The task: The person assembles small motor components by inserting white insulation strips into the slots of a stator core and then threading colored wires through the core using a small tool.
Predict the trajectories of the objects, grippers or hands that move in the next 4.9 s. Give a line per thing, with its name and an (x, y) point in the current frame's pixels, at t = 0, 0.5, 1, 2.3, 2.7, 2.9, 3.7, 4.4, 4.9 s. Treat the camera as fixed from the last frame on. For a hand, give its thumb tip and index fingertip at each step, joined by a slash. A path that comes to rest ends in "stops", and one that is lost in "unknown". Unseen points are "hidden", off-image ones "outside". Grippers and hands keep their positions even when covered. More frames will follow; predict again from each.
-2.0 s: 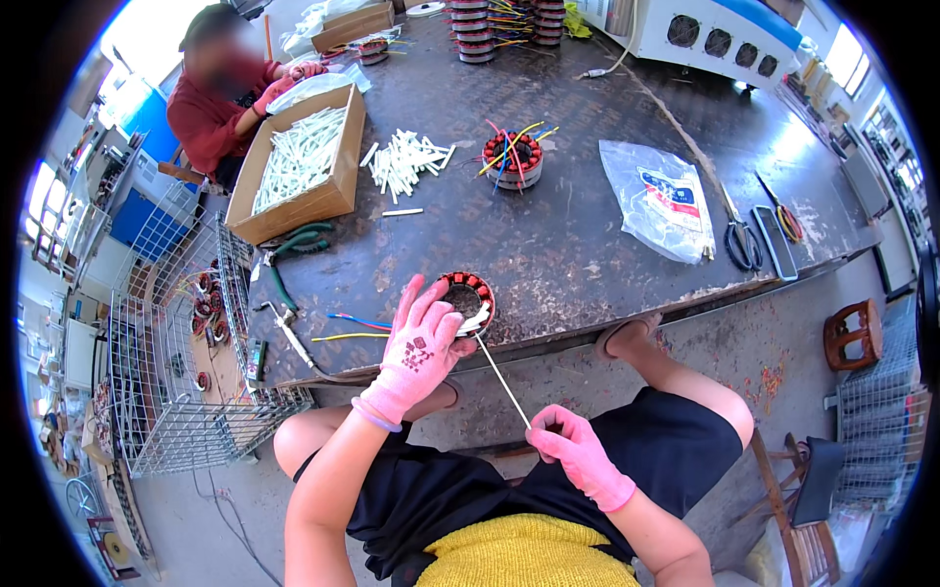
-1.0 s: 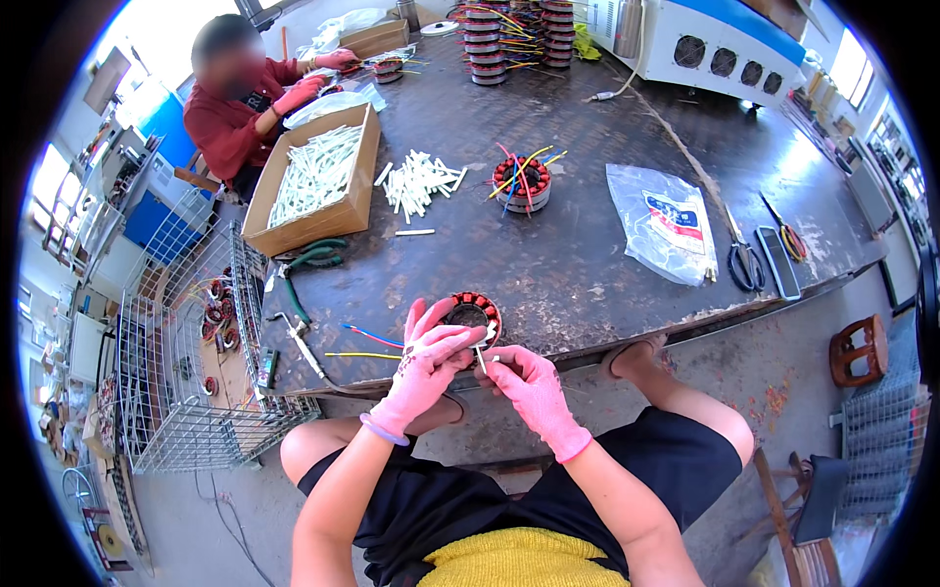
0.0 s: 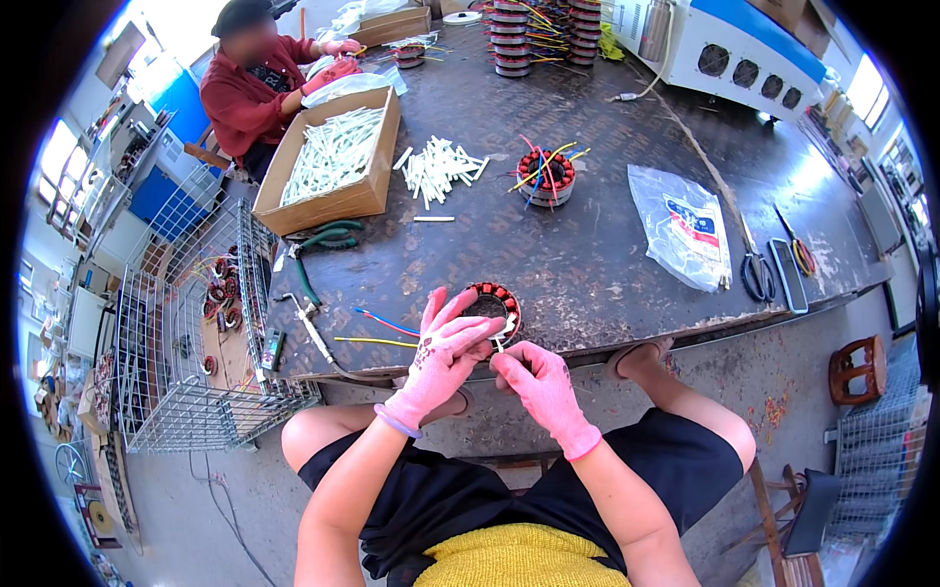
red-coiled stator ring with colored wires: (489, 313) (492, 311) (491, 313) (484, 308) (478, 314) (475, 317) (506, 309) stops
white cable tie: (498, 346) (503, 343) (510, 330) (467, 271) (473, 317) (468, 326) (544, 300) (552, 302) (555, 303)
white cable tie: hidden hidden hidden hidden hidden (710, 263) (604, 354) (537, 396) (539, 395)
left hand: (484, 349)/(501, 323) (490, 345)/(502, 325) (496, 340)/(504, 323) (493, 343)/(494, 327) (475, 337)/(475, 332) (475, 338)/(468, 338) (510, 343)/(510, 317) (499, 343)/(506, 332) (499, 344)/(508, 332)
right hand: (497, 357)/(493, 366) (502, 348)/(510, 342) (524, 317)/(517, 303) (479, 283)/(483, 283) (716, 294)/(719, 293) (710, 287)/(722, 291) (619, 422)/(618, 419) (555, 453)/(556, 449) (556, 451)/(558, 446)

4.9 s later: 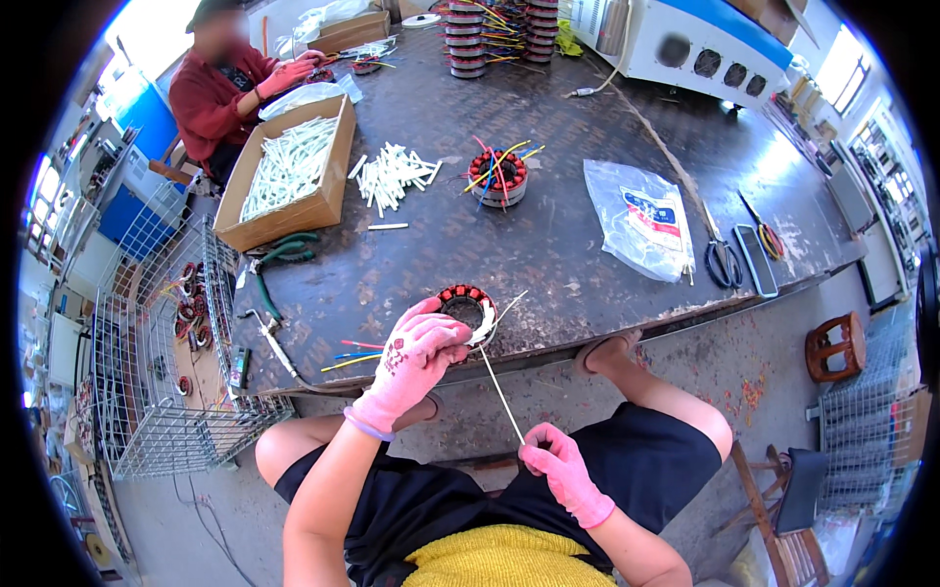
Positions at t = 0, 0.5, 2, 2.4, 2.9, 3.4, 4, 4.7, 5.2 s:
red-coiled stator ring with colored wires: (464, 317) (466, 316) (464, 317) (471, 317) (478, 302) (481, 293) (480, 307) (469, 316) (455, 319)
white cable tie: (511, 304) (511, 307) (510, 307) (524, 312) (509, 261) (494, 264) (476, 268) (445, 284) hidden
white cable tie: (502, 396) (486, 356) (484, 348) (496, 343) hidden hidden (500, 309) (468, 301) hidden
left hand: (457, 349)/(464, 336) (463, 345)/(457, 330) (465, 350)/(476, 330) (472, 351)/(483, 335) (496, 337)/(492, 320) (502, 314)/(498, 313) (495, 338)/(493, 319) (481, 360)/(482, 336) (451, 355)/(463, 329)
right hand: (524, 452)/(526, 446) (509, 408)/(512, 408) (490, 362)/(480, 360) (488, 341)/(492, 357) (506, 324)/(504, 316) (529, 286)/(532, 279) (505, 317)/(502, 308) (469, 303)/(466, 304) (683, 297)/(686, 289)

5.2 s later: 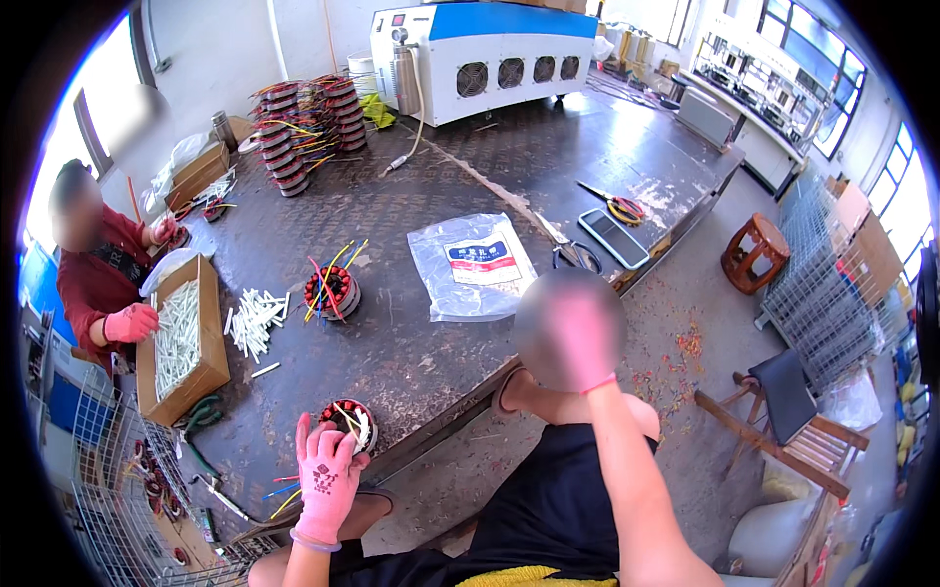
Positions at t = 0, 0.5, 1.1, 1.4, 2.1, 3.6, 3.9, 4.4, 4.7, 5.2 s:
red-coiled stator ring with colored wires: (347, 429) (337, 444) (348, 440) stops
white cable tie: hidden hidden (412, 484) (407, 486) (404, 485) (408, 489) (407, 487) (402, 485) (391, 473) (359, 449)
left hand: (359, 459)/(355, 435) (339, 482)/(337, 460) (358, 477)/(352, 455) (354, 474)/(349, 452) (352, 475)/(347, 452) (363, 472)/(352, 448) (360, 473)/(351, 449) (360, 471)/(350, 449) (361, 472)/(351, 450) (368, 471)/(349, 442)
right hand: (544, 317)/(544, 307) (550, 349)/(550, 336) (458, 512)/(464, 514) (455, 517)/(462, 517) (446, 514)/(451, 517) (450, 522)/(454, 523) (449, 521)/(453, 522) (441, 513)/(445, 516) (422, 494)/(427, 501) (392, 465)/(388, 465)

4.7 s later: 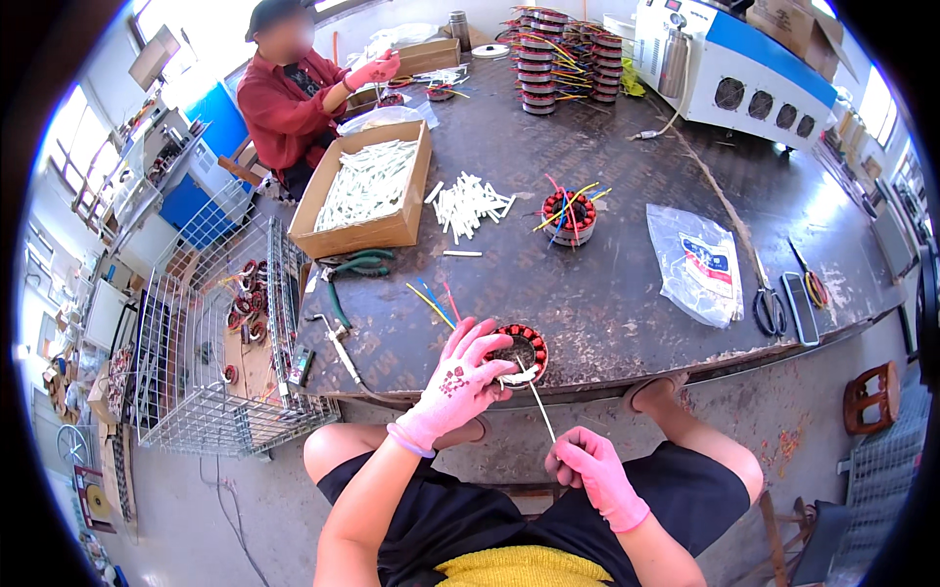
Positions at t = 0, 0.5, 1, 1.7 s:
white cable tie: (542, 409) (524, 372) (524, 379) (520, 384)
left hand: (506, 394)/(513, 369) (514, 396)/(518, 361) (517, 391)/(528, 365) (519, 388)/(533, 366)
right hand: (561, 444)/(556, 452) (549, 404)/(540, 401) (535, 389)/(526, 382) (533, 392)/(529, 395)

